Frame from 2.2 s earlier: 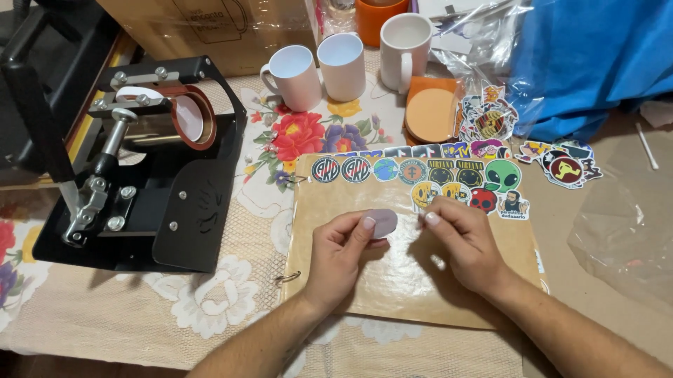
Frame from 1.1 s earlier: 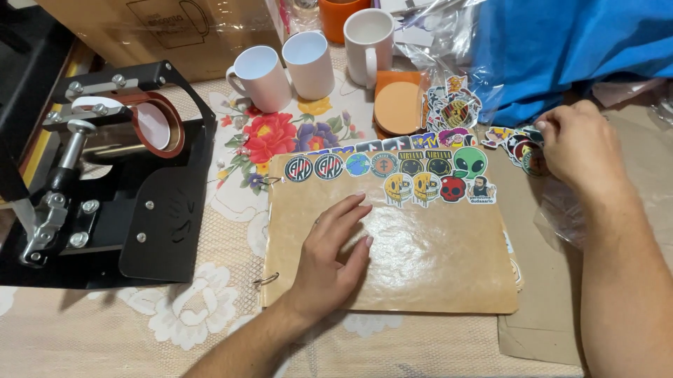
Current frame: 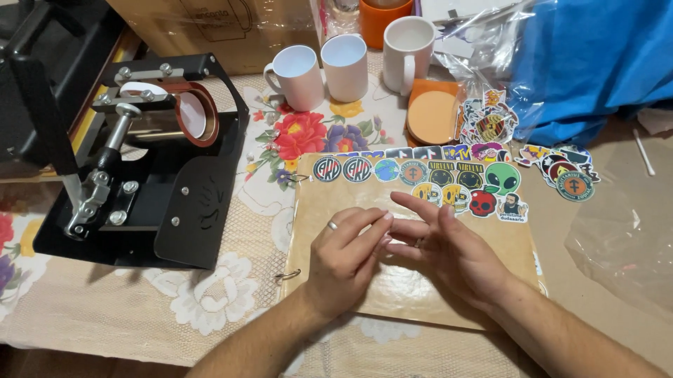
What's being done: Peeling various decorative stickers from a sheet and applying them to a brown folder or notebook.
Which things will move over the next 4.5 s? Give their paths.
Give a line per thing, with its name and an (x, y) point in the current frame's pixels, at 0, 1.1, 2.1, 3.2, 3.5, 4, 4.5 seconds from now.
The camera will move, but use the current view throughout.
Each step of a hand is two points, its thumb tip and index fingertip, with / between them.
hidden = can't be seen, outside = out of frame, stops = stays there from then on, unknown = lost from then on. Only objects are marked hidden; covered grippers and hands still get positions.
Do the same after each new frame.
yellow smiley skull sticker: (426, 195) (426, 195) (424, 197) (404, 206) (410, 210) (407, 218) (407, 212)
left hand: (385, 237)/(391, 219) (368, 226)/(379, 211) (418, 262)/(413, 154) (392, 209)/(369, 168) (403, 222)/(372, 176) (399, 224)/(365, 180) (403, 227)/(370, 181)
right hand: (441, 210)/(392, 200) outside/(440, 349) (430, 209)/(435, 183) (434, 226)/(424, 223) (413, 216)/(413, 215) (420, 217)/(428, 216) (409, 216)/(412, 217)

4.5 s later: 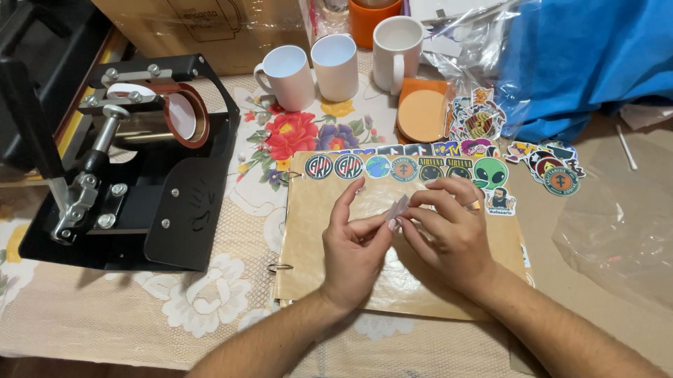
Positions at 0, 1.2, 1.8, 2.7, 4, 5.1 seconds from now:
yellow smiley skull sticker: (397, 210) (393, 217) (393, 218) (398, 223) (436, 288) (552, 165)
left hand: (394, 225)/(360, 180) (384, 220)/(361, 179) (388, 224)/(359, 176) (386, 221)/(365, 181) (421, 276)/(421, 199) (417, 262)/(394, 184)
right hand: (399, 214)/(403, 214) (403, 220)/(408, 221) (398, 222)/(402, 221) (407, 230)/(413, 229) (421, 205)/(444, 186) (551, 157)/(560, 152)

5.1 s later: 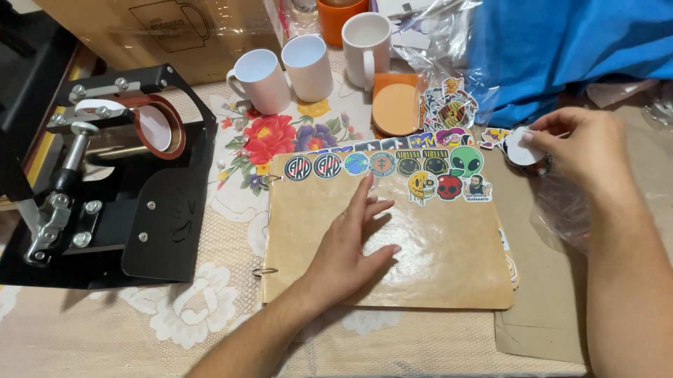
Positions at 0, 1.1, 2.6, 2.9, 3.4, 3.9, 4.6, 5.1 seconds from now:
yellow smiley skull sticker: (524, 146) (541, 139) (550, 155) stops
yellow smiley skull sticker: (422, 186) (422, 186) (423, 185) (419, 186) (418, 186) (421, 187) (375, 212) (377, 210)
left hand: (399, 252)/(371, 176) (406, 280)/(379, 187) (416, 251)/(406, 133) (412, 253)/(402, 134) (416, 253)/(405, 133) (414, 251)/(404, 134) (368, 205)/(344, 168) (373, 220)/(343, 182)
right hand: (524, 138)/(532, 133) (523, 149)/(528, 139) (426, 205)/(418, 171) (431, 206)/(418, 170) (428, 208)/(423, 164) (427, 179)/(425, 168) (397, 229)/(401, 221) (386, 213)/(388, 212)

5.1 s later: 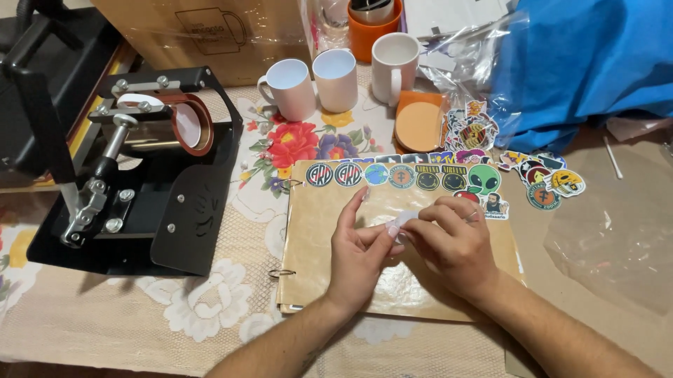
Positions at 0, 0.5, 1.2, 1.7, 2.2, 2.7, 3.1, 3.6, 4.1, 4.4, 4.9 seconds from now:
yellow smiley skull sticker: (403, 223) (405, 225) (407, 230) (407, 228) (400, 221) (433, 305) (433, 305) (429, 316) (423, 244) (551, 180) (573, 184)
left hand: (392, 232)/(363, 193) (386, 228)/(356, 191) (393, 230)/(361, 189) (390, 228)/(360, 190) (378, 222)/(351, 189) (414, 287)/(423, 217) (415, 287)/(422, 216) (415, 296)/(432, 228) (405, 245)/(374, 190) (390, 232)/(366, 190) (398, 241)/(379, 196)
right hand: (406, 227)/(407, 226) (427, 220)/(421, 218) (414, 227)/(415, 232) (418, 225)/(416, 232) (433, 217)/(429, 225) (438, 227)/(437, 224) (439, 220)/(436, 223) (430, 226)/(439, 203) (430, 236)/(423, 231) (520, 171)/(520, 168) (470, 225)/(471, 187)

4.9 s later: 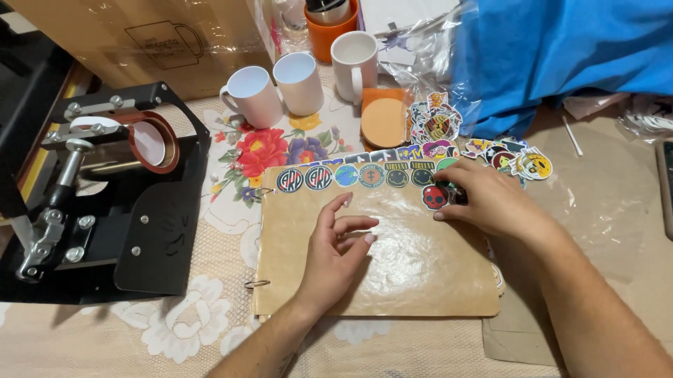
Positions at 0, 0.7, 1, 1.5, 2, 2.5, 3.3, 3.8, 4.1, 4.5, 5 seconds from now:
red skull sticker: (434, 196) (431, 196) (429, 194) (357, 224) (360, 224) (360, 229) (360, 229) stops
left hand: (368, 237)/(347, 194) (371, 244)/(349, 196) (371, 242)/(346, 194) (353, 224)/(335, 191) (362, 229)/(330, 191) (357, 227)/(330, 193) (358, 230)/(327, 193) (360, 230)/(320, 193) (358, 230)/(322, 194) (355, 229)/(323, 195) (352, 226)/(320, 194)
right hand: (439, 213)/(438, 176) (437, 189)/(443, 184) (436, 183)/(442, 182) (374, 241)/(383, 241) (367, 228)/(368, 222) (375, 226)/(378, 227) (373, 226)/(376, 227) (371, 235)/(375, 231) (374, 234)/(376, 235) (376, 234)/(379, 237) (381, 232)/(382, 236)

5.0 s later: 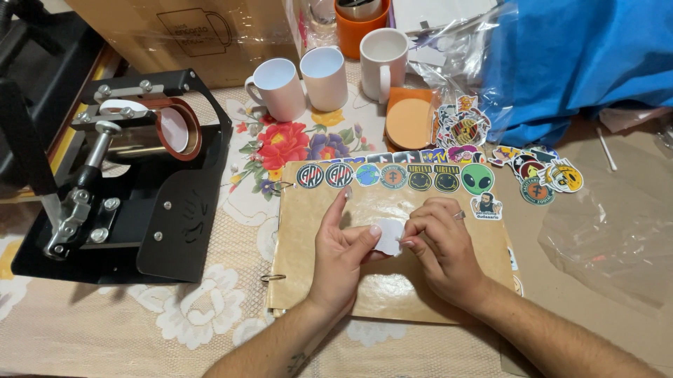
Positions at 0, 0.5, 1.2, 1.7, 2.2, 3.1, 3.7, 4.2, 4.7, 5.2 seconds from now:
red skull sticker: (388, 236) (412, 291) (410, 316) (407, 249) (560, 176) (571, 171) stops
bearded man sticker: (486, 207) (486, 207) (486, 207) (486, 207) (486, 207) (480, 207) (486, 204) (485, 207) (487, 206) (395, 244)
left hand: (377, 227)/(343, 192) (399, 270)/(398, 205) (403, 296)/(424, 228) (393, 248)/(374, 195) (382, 236)/(363, 194) (390, 244)/(377, 202) (391, 246)/(375, 201) (392, 248)/(373, 201) (392, 247)/(372, 200) (384, 236)/(371, 195)
right hand: (409, 236)/(408, 240) (445, 216)/(427, 222) (425, 227)/(429, 206) (423, 232)/(420, 228) (573, 170)/(567, 171) (486, 211)/(491, 203) (494, 193)/(500, 201) (487, 208)/(486, 203) (491, 206)/(499, 205) (417, 250)/(410, 250)

